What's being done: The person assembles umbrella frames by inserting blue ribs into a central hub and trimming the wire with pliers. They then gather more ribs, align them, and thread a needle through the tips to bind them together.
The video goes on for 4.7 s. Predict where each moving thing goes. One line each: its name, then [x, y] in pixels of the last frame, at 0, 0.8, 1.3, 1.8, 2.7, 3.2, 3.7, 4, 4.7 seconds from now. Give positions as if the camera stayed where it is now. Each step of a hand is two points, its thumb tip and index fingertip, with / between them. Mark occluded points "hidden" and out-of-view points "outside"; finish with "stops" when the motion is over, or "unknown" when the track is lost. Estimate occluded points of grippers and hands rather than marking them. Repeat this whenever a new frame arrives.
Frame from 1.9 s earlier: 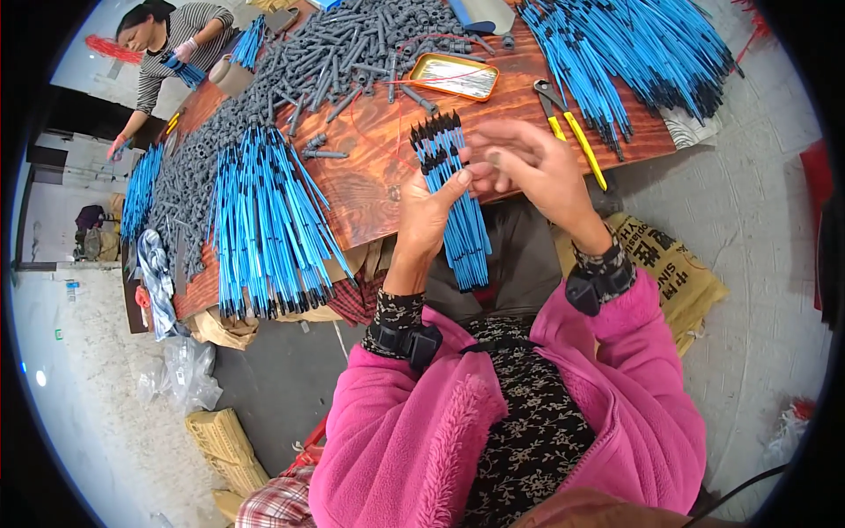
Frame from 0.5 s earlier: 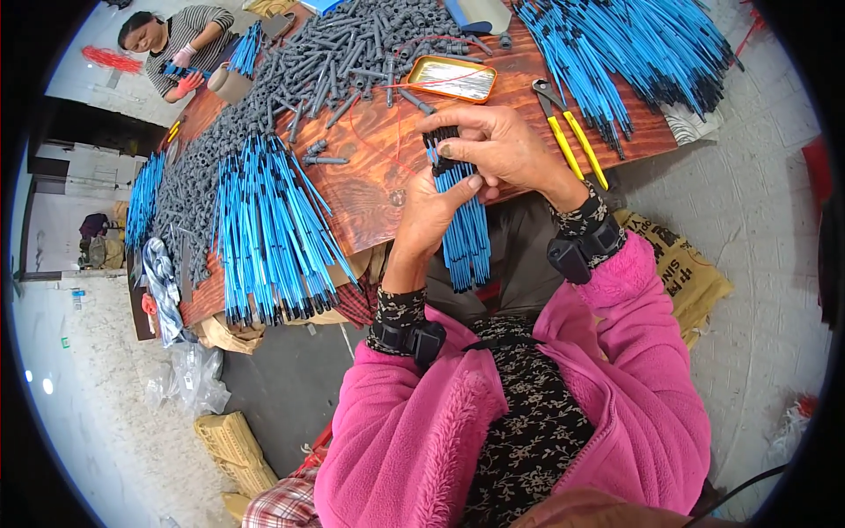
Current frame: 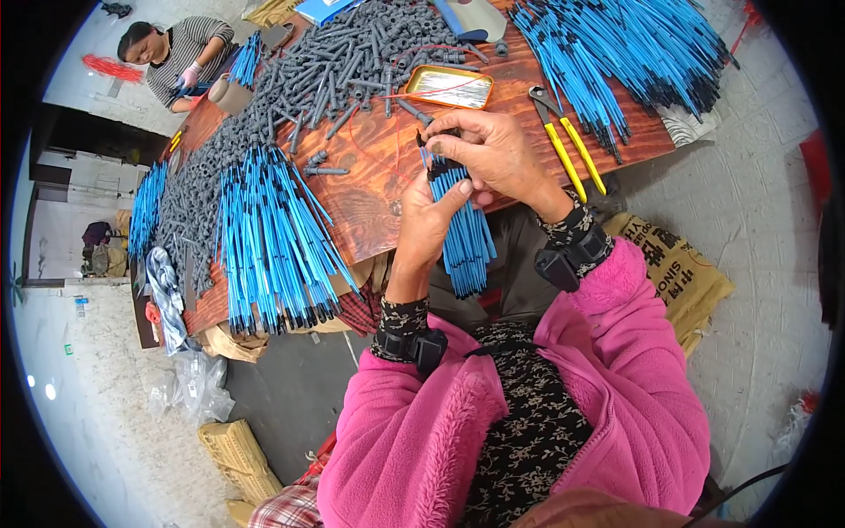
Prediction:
left hand: [472, 182]/[476, 174] [472, 180]/[474, 177] [461, 173]/[458, 155] stops
right hand: [435, 144]/[428, 136] [444, 142]/[432, 136] [457, 86]/[458, 83] [458, 75]/[460, 74] [479, 121]/[460, 115] [480, 120]/[458, 115] [477, 120]/[453, 115] [479, 118]/[454, 113] [490, 119]/[466, 112]

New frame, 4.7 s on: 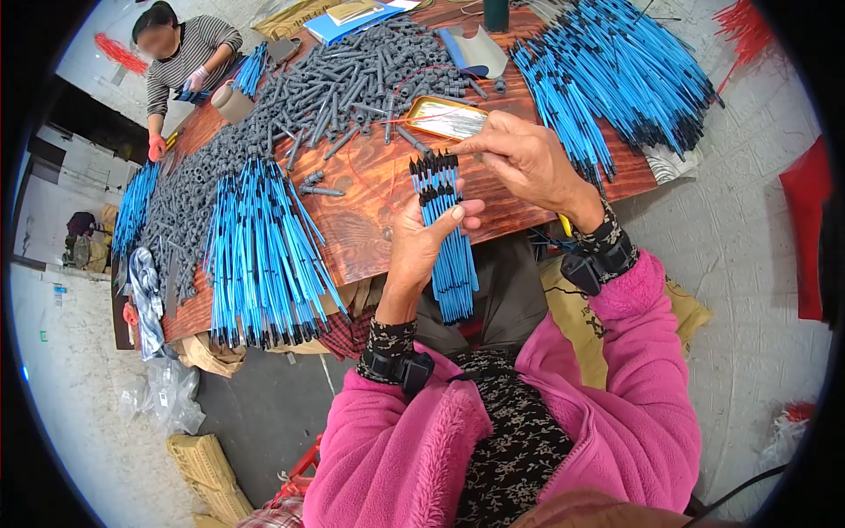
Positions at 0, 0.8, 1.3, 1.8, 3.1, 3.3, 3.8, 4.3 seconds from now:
right hand: [489, 154]/[467, 146] [489, 155]/[468, 147] [480, 153]/[457, 145] [485, 155]/[451, 147] [474, 156]/[446, 151] stops

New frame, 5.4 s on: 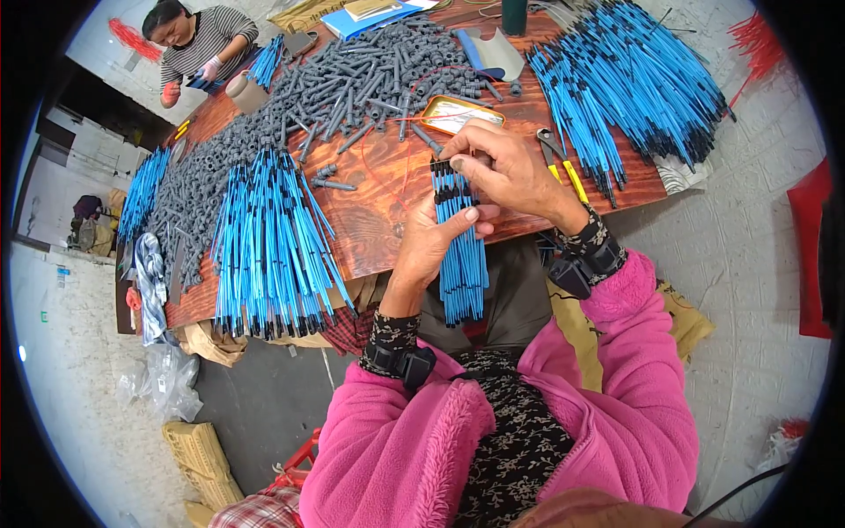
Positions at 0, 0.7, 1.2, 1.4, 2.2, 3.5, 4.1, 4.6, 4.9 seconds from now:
bundle of blue umbrella ribs with black tips: [458, 243] [444, 268] [437, 280] [439, 303] [431, 307] [433, 302] stops
left hand: [475, 208]/[473, 190] [464, 271]/[469, 249] [455, 272]/[459, 254] [449, 283]/[451, 269] [440, 290]/[440, 274] [442, 284]/[445, 267] stops
right hand: [463, 159]/[452, 150] [452, 304]/[428, 266] [432, 303]/[422, 289] [432, 314]/[423, 303] [425, 326]/[420, 318] [453, 235]/[452, 224] [445, 247]/[444, 240] [470, 124]/[472, 116] [469, 119]/[481, 119]

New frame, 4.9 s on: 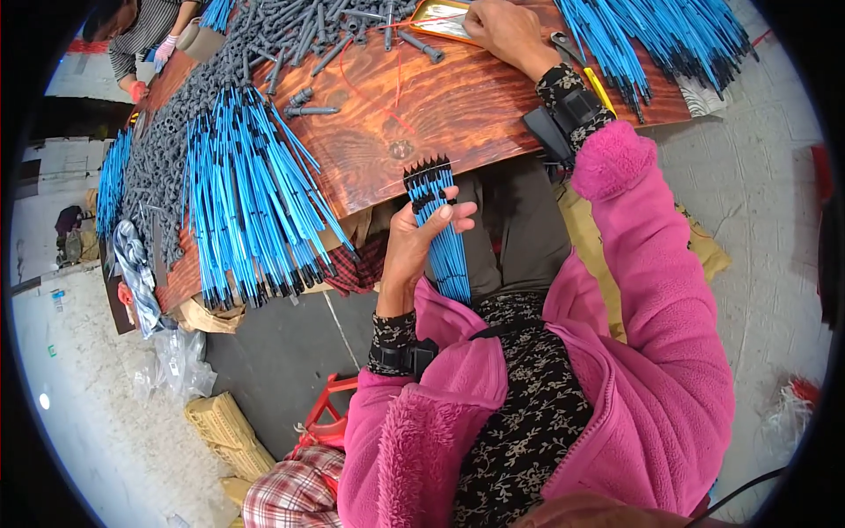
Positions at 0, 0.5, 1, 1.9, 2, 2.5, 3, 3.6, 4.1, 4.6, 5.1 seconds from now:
thin metal wire: hidden [443, 22] [443, 19] [433, 173] stops
right hand: [468, 25]/[481, 25] [460, 15]/[466, 16] [473, 28]/[476, 29] [478, 157]/[464, 152] [475, 156]/[463, 151] [470, 161]/[460, 151] [472, 164]/[453, 149] [471, 169]/[455, 151] [470, 165]/[452, 150] [467, 164]/[451, 152] [466, 159]/[445, 151]

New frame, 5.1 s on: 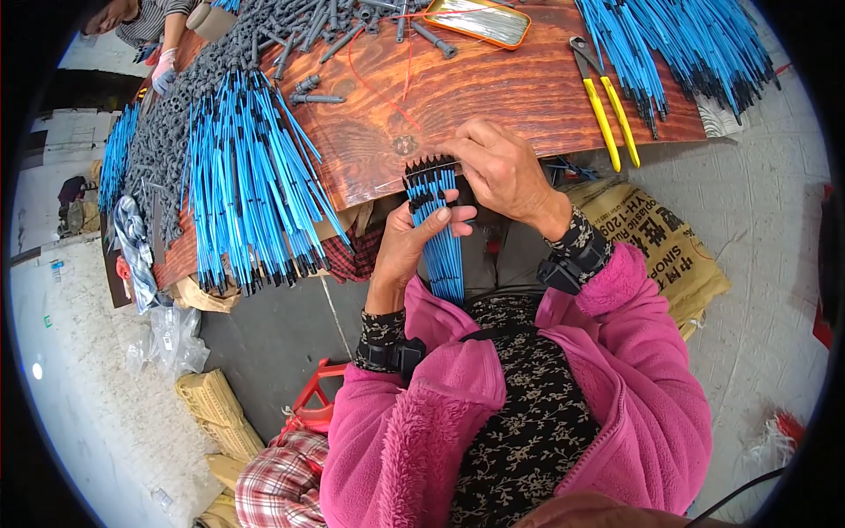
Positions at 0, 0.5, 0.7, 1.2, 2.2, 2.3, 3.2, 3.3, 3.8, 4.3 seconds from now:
right hand: [470, 158]/[449, 147] [469, 160]/[444, 149] [470, 163]/[444, 146] [468, 162]/[433, 152] stops

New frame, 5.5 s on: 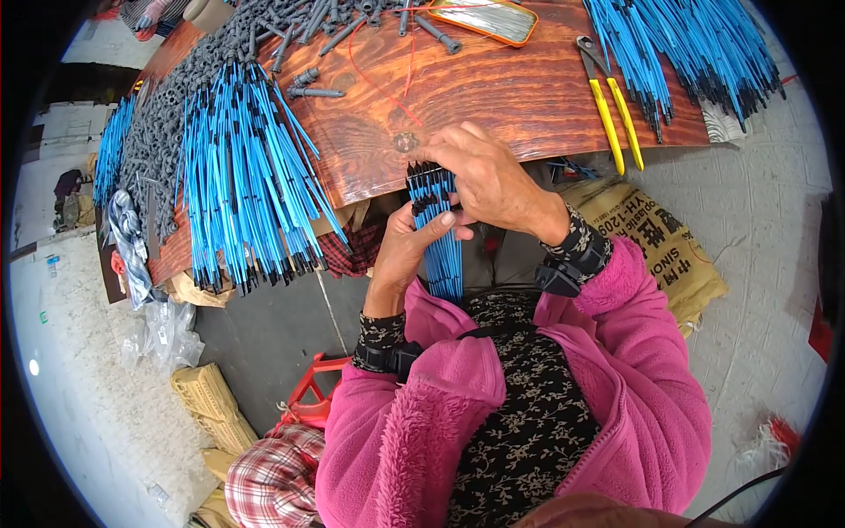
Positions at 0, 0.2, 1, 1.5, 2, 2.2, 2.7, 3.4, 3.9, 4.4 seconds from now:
bundle of blue umbrella ribs with black tips: [438, 232] [438, 232] [435, 230] [435, 232] [436, 225] [435, 229] [429, 254] [425, 292] [419, 289] [417, 293]
left hand: [450, 213]/[454, 198] [449, 215]/[453, 200] [446, 213]/[449, 197] [445, 215]/[452, 197] [446, 211]/[450, 197] [445, 213]/[449, 198] [437, 248]/[439, 230] [429, 303]/[428, 294] [421, 295]/[414, 300] [416, 298]/[406, 298]
right hand: [454, 177]/[424, 155] [451, 182]/[423, 155] [445, 185]/[421, 154] [443, 173]/[419, 155] [454, 168]/[418, 136] [472, 162]/[451, 137] [437, 216]/[427, 170] [440, 328]/[411, 300] [425, 323]/[399, 295] [422, 328]/[396, 299]

